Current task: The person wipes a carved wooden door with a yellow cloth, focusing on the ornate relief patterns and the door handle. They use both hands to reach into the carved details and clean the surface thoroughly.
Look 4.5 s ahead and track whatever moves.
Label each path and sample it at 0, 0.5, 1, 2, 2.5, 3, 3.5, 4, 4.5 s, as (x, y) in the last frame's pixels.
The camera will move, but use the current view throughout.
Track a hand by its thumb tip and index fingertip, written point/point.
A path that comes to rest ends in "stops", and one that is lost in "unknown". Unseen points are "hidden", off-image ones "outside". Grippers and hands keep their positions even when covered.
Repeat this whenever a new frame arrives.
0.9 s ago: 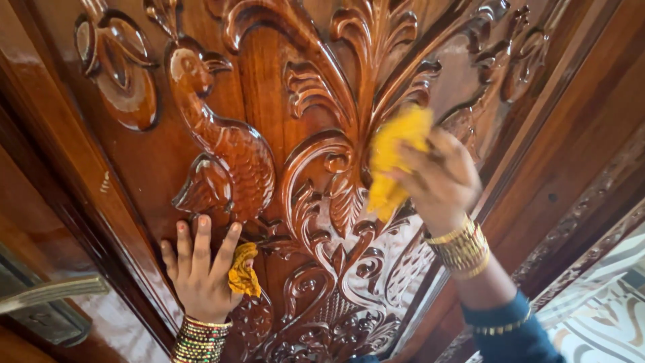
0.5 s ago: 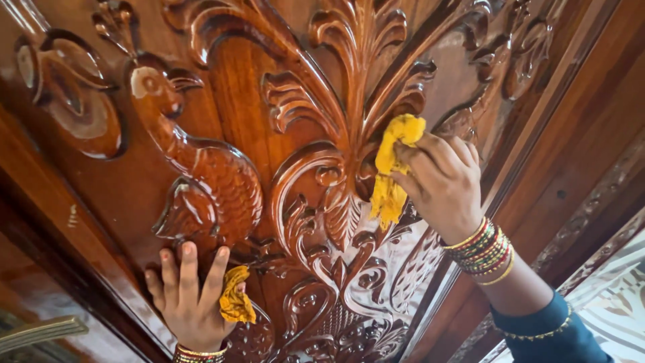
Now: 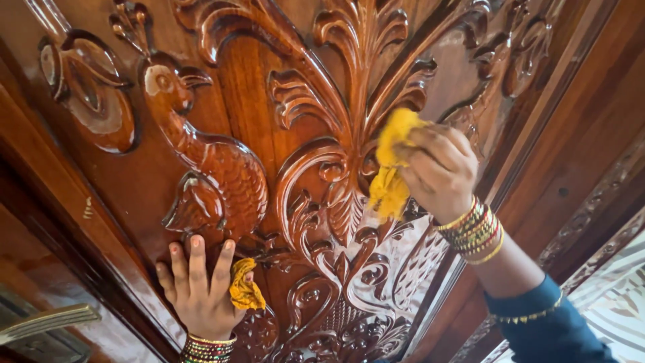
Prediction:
yellow cloth: (394, 161) (403, 182) (408, 191) (395, 210) (382, 239) (410, 257) (366, 290) (413, 248) (395, 289)
crumpled dark yellow cloth: (246, 285) (248, 287) (247, 287) (245, 288) (250, 291) (253, 290) (259, 287) stops
left hand: (249, 273)/(228, 240) (251, 276)/(229, 243) (251, 283)/(228, 244) (246, 276)/(228, 243) (252, 279)/(233, 246) (256, 282)/(237, 243) (261, 278)/(240, 242) (263, 289)/(239, 248) (265, 281)/(241, 244)
right hand: (392, 159)/(395, 151) (403, 185)/(413, 180) (409, 210)/(416, 195) (403, 228)/(408, 213) (384, 259)/(387, 237) (417, 250)/(423, 241) (367, 306)/(366, 294) (399, 262)/(405, 258) (396, 296)/(403, 292)

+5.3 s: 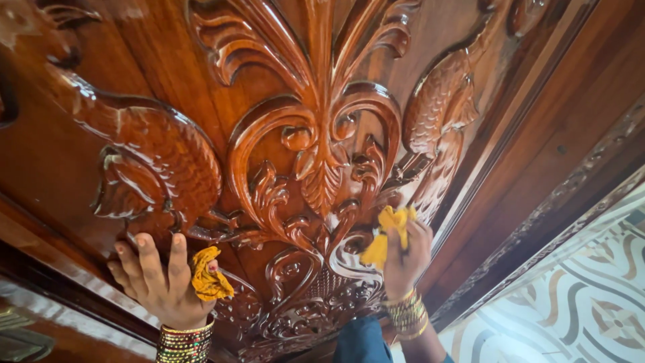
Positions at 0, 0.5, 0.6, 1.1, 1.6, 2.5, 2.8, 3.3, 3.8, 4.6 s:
yellow cloth: (389, 232) (383, 241) (380, 255) (365, 235) (373, 242) (360, 274) (331, 273) (354, 280) (344, 262) (336, 216)
left hand: (212, 266)/(178, 232) (215, 269)/(178, 231) (213, 264)/(177, 229) (212, 262)/(176, 229) (211, 264)/(177, 229) (214, 262)/(181, 228) (212, 264)/(178, 231) (211, 264)/(180, 229) (212, 273)/(189, 234) outside/(263, 318)
right hand: (388, 232)/(401, 230) (383, 246)/(386, 242) (380, 254)/(384, 250) (367, 234)/(374, 229) (373, 235)/(377, 237) (367, 259)/(377, 255) (334, 259)/(339, 264) (355, 274)/(362, 272) (342, 257)/(346, 254) (333, 211)/(342, 208)

